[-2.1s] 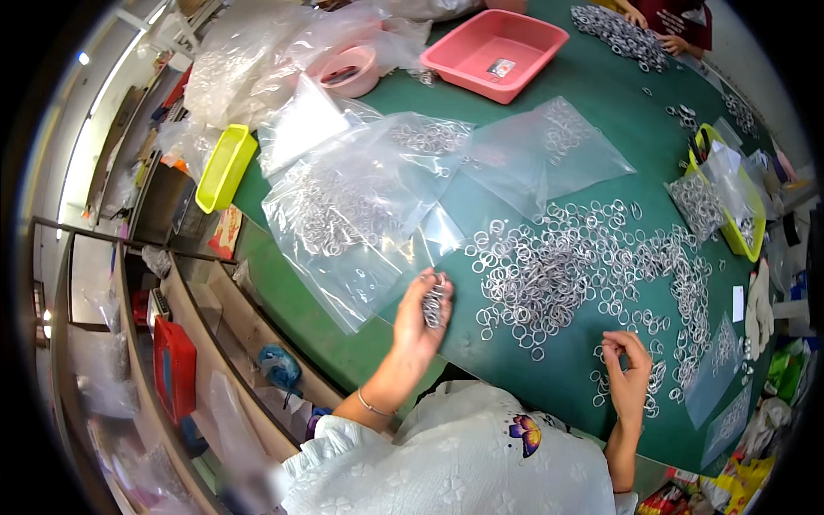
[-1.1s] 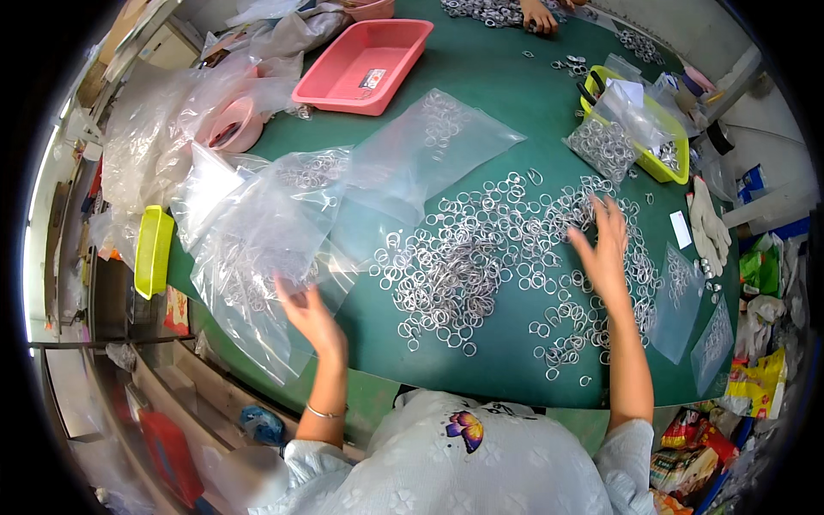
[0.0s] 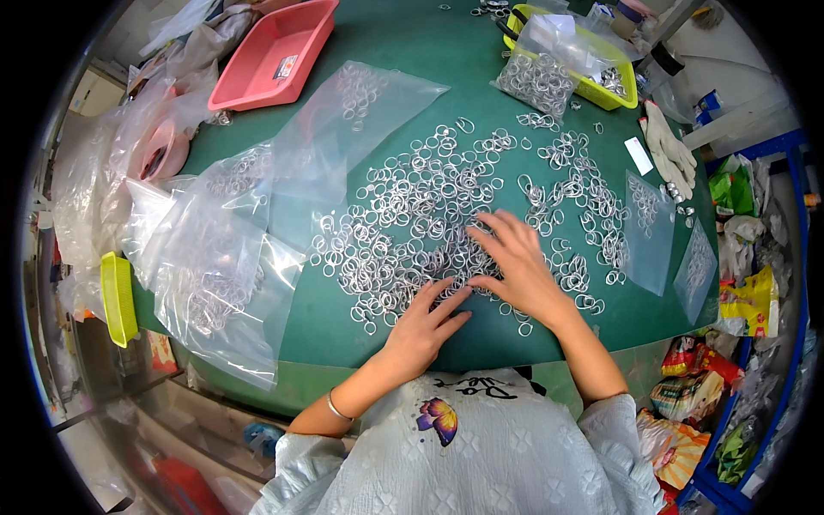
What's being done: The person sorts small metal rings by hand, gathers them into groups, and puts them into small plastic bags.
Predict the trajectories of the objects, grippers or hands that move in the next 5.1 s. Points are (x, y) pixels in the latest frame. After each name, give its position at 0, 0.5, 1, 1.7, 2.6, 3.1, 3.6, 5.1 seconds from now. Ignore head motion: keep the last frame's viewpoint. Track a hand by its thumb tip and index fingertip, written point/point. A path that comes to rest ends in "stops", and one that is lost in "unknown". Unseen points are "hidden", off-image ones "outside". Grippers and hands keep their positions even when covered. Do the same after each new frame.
handful of small metal rings: hidden hidden hidden (493, 335) (530, 316) (533, 306) (545, 290) (532, 299)
left hand: (435, 331)/(465, 314) (448, 330)/(463, 318) (450, 319)/(457, 304) (509, 310)/(527, 314) (537, 285)/(553, 305) (537, 279)/(550, 280) (542, 271)/(555, 267) (539, 273)/(550, 273)
right hand: (483, 262)/(483, 235) (523, 190)/(531, 173) (562, 228)/(560, 224) (562, 269)/(566, 262) (554, 253)/(563, 246) (567, 258)/(572, 258) (564, 287)/(571, 278) (554, 255)/(555, 239)

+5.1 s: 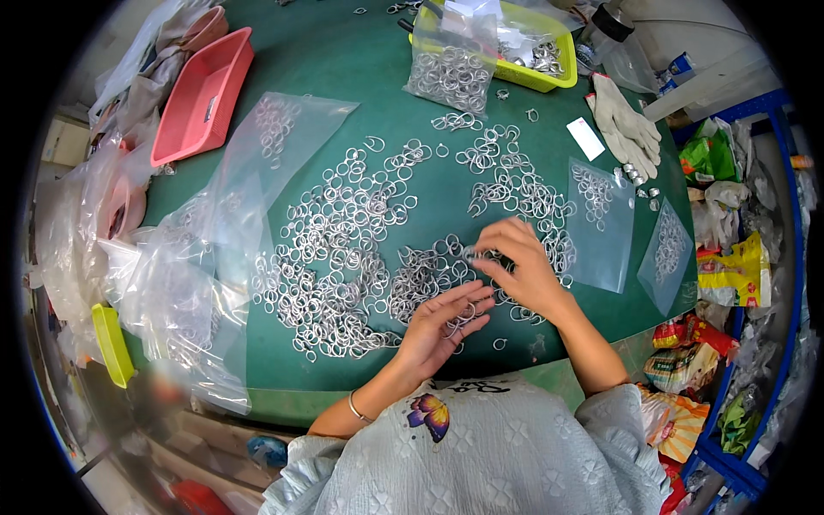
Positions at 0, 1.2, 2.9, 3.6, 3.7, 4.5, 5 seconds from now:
handful of small metal rings: (460, 317) (468, 311) (467, 320) (466, 315) (464, 310) (468, 299) (464, 298)
left hand: (464, 291)/(481, 286) (466, 294)/(479, 275) (476, 290)/(495, 283) (465, 272)/(492, 284) (460, 266)/(489, 277) (451, 268)/(483, 274) (454, 268)/(477, 265)
right hand: (480, 269)/(480, 252) (485, 307)/(482, 291) (517, 234)/(522, 231) (503, 260)/(511, 253) (495, 274)/(501, 264) (478, 229)/(480, 203) (481, 275)/(477, 257)

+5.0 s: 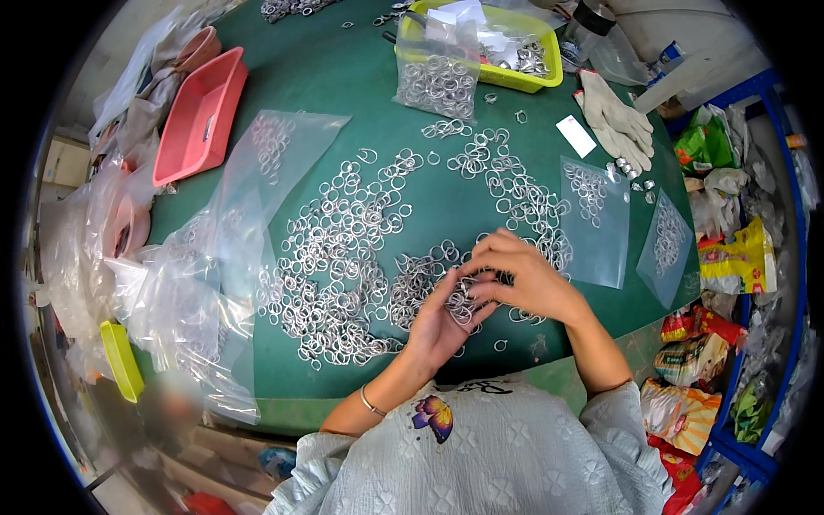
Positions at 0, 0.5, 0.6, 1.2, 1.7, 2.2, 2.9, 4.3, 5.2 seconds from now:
handful of small metal rings: (463, 301) (464, 319) (464, 321) (463, 327) (462, 335) (463, 346) (446, 340) (413, 368) (414, 348)
left hand: (452, 272)/(474, 269) (471, 293)/(483, 292) (467, 292)/(479, 302) (472, 293)/(480, 310) (474, 305)/(488, 308) (472, 313)/(487, 331) (442, 308)/(462, 312) (419, 346)/(434, 333) (418, 323)/(430, 299)
right hand: (478, 278)/(473, 261) (464, 238)/(461, 219) (466, 252)/(459, 233) (444, 175)/(441, 144) (502, 212)/(505, 178) (465, 231)/(470, 222) (457, 251)/(451, 218) (481, 261)/(481, 260) (456, 307)/(453, 300)

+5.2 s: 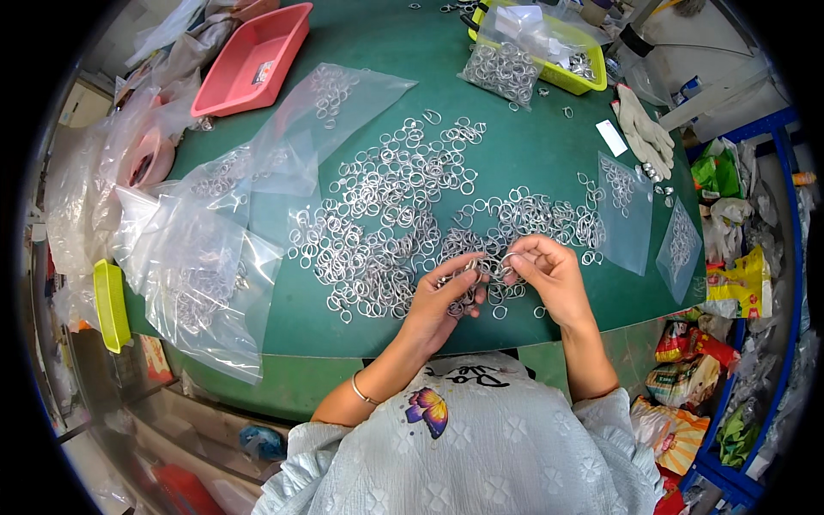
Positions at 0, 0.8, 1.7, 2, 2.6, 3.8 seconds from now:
large clear plastic bag of rings: (206, 282) (206, 282) (199, 293) (193, 293) (200, 282) (202, 292)
handful of small metal rings: (461, 301) (452, 301) (290, 329) (258, 338) hidden hidden
left hand: (472, 272)/(481, 255) (448, 270)/(466, 254) (272, 315)/(270, 302) (250, 326)/(235, 320) (202, 273)/(177, 270) (412, 312)/(431, 305)
right hand: (511, 259)/(507, 254) (464, 307)/(457, 268) (264, 300)/(248, 287) (273, 294)/(255, 288) (297, 282)/(282, 264) (435, 253)/(434, 225)

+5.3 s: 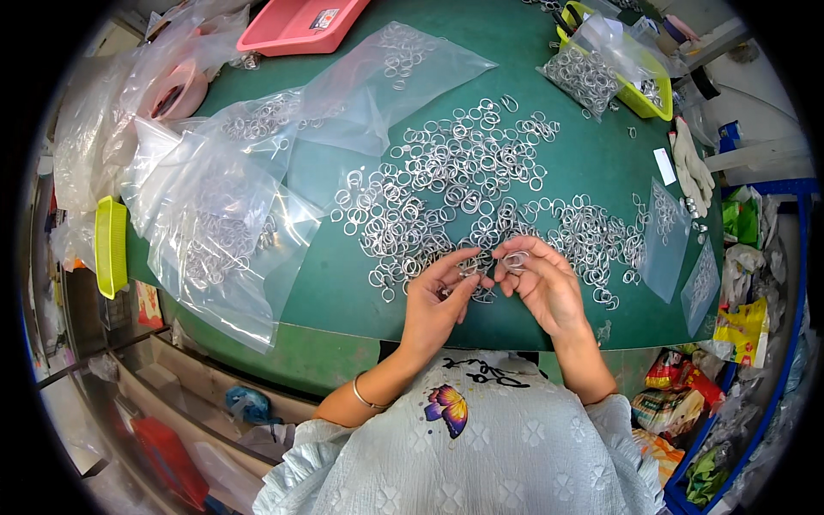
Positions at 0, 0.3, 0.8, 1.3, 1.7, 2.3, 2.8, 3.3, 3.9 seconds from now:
handful of small metal rings: (451, 286) (451, 293) (447, 294) (446, 319) (421, 303) (451, 295) (422, 264) (437, 289) (446, 285)
left hand: (476, 279)/(476, 251) (480, 289)/(475, 244) (472, 281)/(484, 264) (473, 298)/(482, 276) (426, 282)/(433, 288) (448, 271)/(475, 254) (421, 264)/(432, 232) (450, 286)/(441, 236) (452, 290)/(464, 258)
right hand: (530, 248)/(506, 241) (498, 265)/(484, 250) (495, 270)/(494, 263) (491, 271)/(495, 272) (501, 245)/(495, 219) (499, 266)/(490, 243) (515, 247)/(515, 239) (490, 266)/(476, 247) (464, 292)/(464, 286)

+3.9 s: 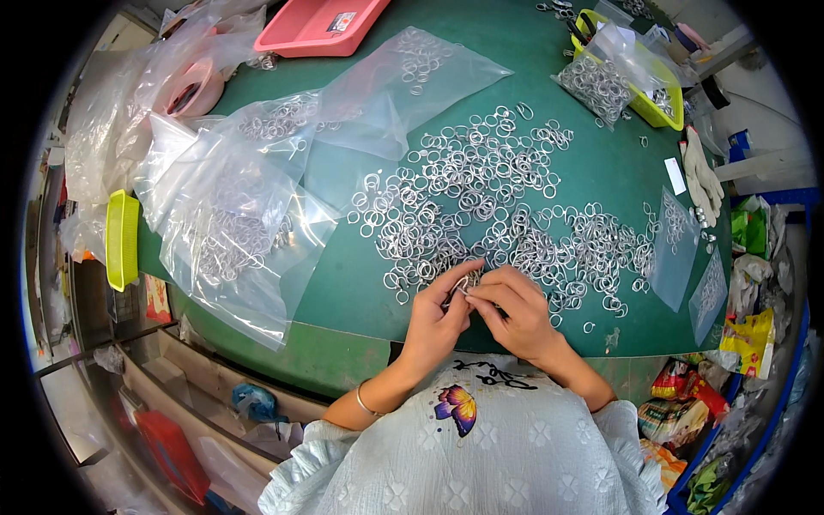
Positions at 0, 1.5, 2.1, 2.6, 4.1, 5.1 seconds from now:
handful of small metal rings: (460, 288) (470, 306) (466, 313) (468, 318) (469, 278) (452, 288)
left hand: (466, 293)/(478, 263) (476, 282)/(502, 273) (481, 276)/(491, 298) (488, 285)/(505, 277) (493, 269)/(497, 254) (476, 264)/(475, 275)
right hand: (478, 295)/(478, 289) (551, 221)/(554, 216) (536, 222)/(540, 215) (546, 225)/(544, 219) (526, 254)/(518, 244) (535, 251)/(530, 250)

